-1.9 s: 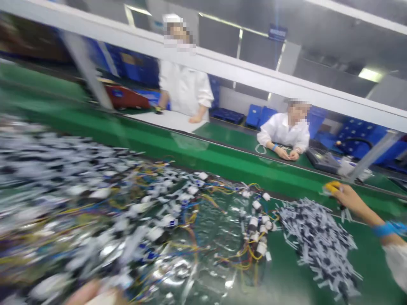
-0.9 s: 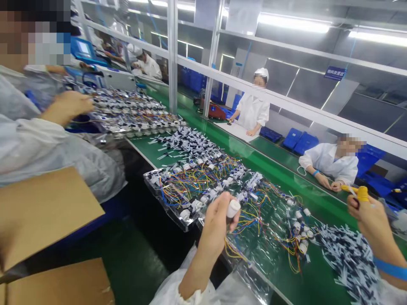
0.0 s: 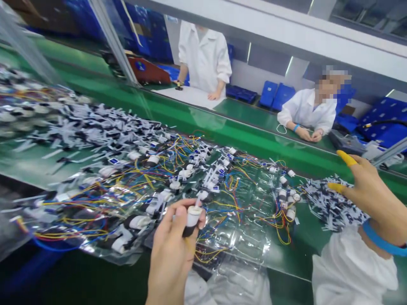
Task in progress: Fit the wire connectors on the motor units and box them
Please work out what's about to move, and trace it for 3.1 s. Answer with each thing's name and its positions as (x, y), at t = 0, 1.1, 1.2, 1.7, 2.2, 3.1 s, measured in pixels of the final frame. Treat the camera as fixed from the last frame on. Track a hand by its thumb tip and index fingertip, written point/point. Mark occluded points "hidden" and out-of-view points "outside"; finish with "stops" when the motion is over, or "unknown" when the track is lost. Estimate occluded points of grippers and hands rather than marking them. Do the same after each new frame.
white and black motor unit with wires: (192, 219) (227, 235) (231, 236) (238, 236) (235, 239) (231, 246)
black connector with translucent tubes: (202, 198) (237, 207) (235, 209) (225, 212) (212, 224) (213, 224)

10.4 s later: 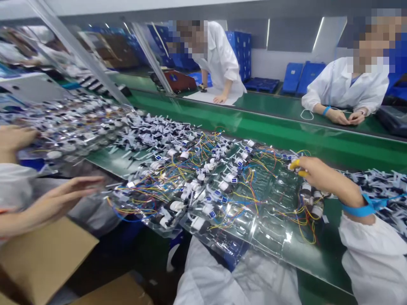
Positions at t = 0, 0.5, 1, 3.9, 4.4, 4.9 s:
white and black motor unit with wires: hidden hidden hidden hidden (287, 198) (270, 206)
right hand: (301, 173)/(289, 172) (321, 154)/(317, 150) (314, 196)/(318, 200) unknown

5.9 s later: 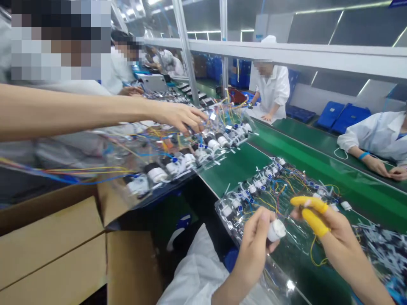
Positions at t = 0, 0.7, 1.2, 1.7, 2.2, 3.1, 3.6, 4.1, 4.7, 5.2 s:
white and black motor unit with wires: (275, 230) (268, 225) (266, 230) (267, 231) (268, 238) (257, 224) (282, 237) (286, 243) hidden hidden
black connector with translucent tubes: hidden (299, 226) (285, 228) (286, 231) (286, 241) (276, 223) (297, 222) (283, 221) (284, 229) (283, 231)
left hand: (268, 209)/(275, 228) (262, 205)/(268, 223) (261, 206)/(267, 223) (258, 210)/(266, 230) (260, 221)/(264, 237) (253, 206)/(255, 221) (263, 213)/(269, 221) (268, 223)/(269, 221) (271, 225)/(271, 225) (273, 227)/(271, 230)
right hand: (304, 214)/(295, 209) (286, 223)/(284, 210) (276, 230)/(275, 232) (274, 231)/(271, 234) (281, 238)/(270, 240) (276, 223)/(276, 216) (299, 213)/(302, 217) (280, 226)/(280, 221) (277, 229)/(276, 234) (277, 232)/(274, 237)

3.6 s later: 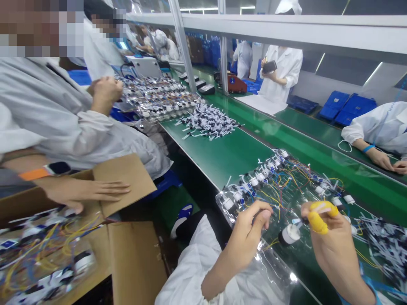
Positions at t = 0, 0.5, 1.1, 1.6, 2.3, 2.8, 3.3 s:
black connector with translucent tubes: (306, 219) (290, 218) (290, 225) (290, 228) (288, 224) hidden hidden
left hand: (268, 208)/(273, 216) (273, 219)/(274, 217) (277, 221)/(276, 221) (279, 223)/(277, 226) (275, 226)/(278, 225) (278, 228)/(281, 229) (280, 247)/(296, 246)
right hand: (309, 210)/(311, 214) (287, 223)/(287, 218) (283, 226)/(282, 231) (284, 228)/(281, 234) (285, 225)/(283, 230) (303, 231)/(286, 230) (288, 247)/(296, 252)

